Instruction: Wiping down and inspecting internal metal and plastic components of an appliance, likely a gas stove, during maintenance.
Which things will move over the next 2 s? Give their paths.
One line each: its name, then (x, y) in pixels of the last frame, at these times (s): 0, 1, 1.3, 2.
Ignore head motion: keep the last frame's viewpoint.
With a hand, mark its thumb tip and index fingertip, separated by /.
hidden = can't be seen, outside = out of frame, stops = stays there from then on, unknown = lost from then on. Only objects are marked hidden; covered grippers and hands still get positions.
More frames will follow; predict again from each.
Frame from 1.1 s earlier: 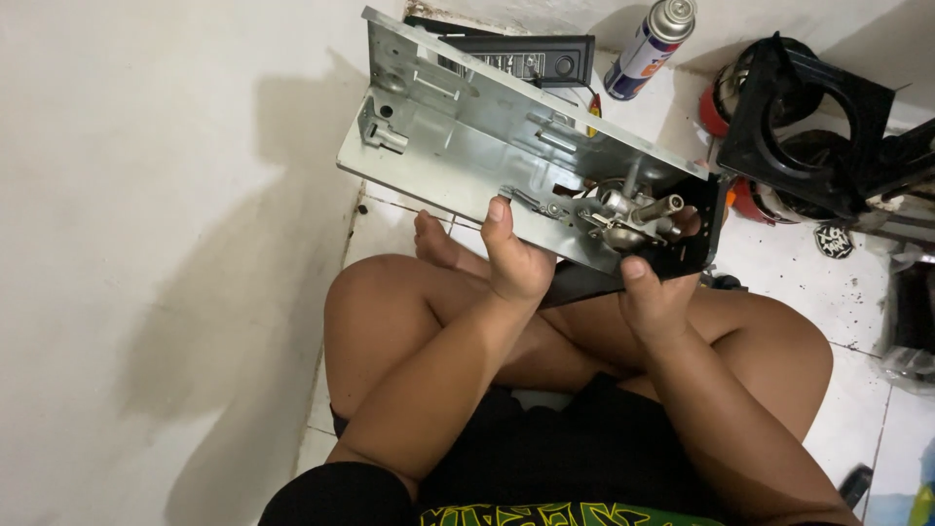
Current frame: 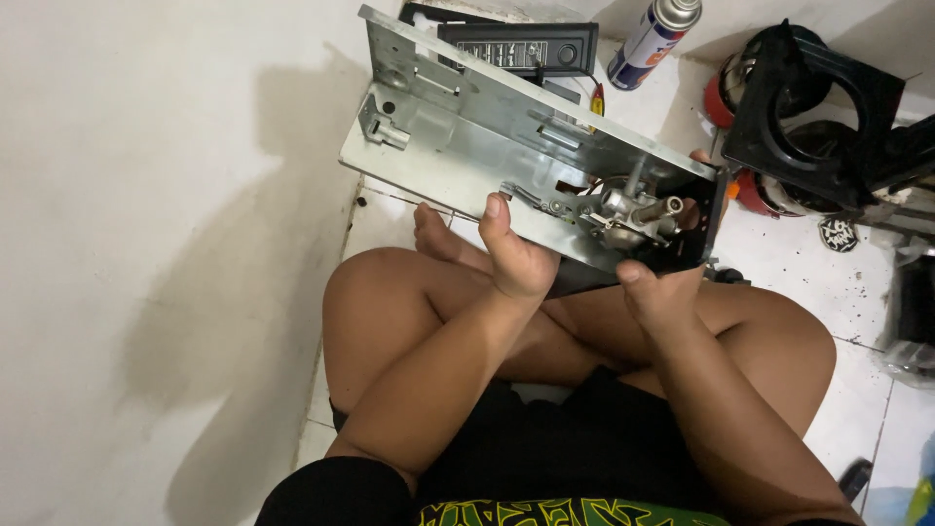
metal stove chassis with black front panel: (548, 165) (574, 191) (594, 243) (689, 214)
left hand: (502, 201)/(517, 149) (511, 145)/(569, 132) (553, 166)/(597, 167) (611, 221)/(642, 195)
right hand: (609, 262)/(696, 167) (599, 264)/(640, 148) (610, 314)/(597, 229) (776, 184)/(801, 140)

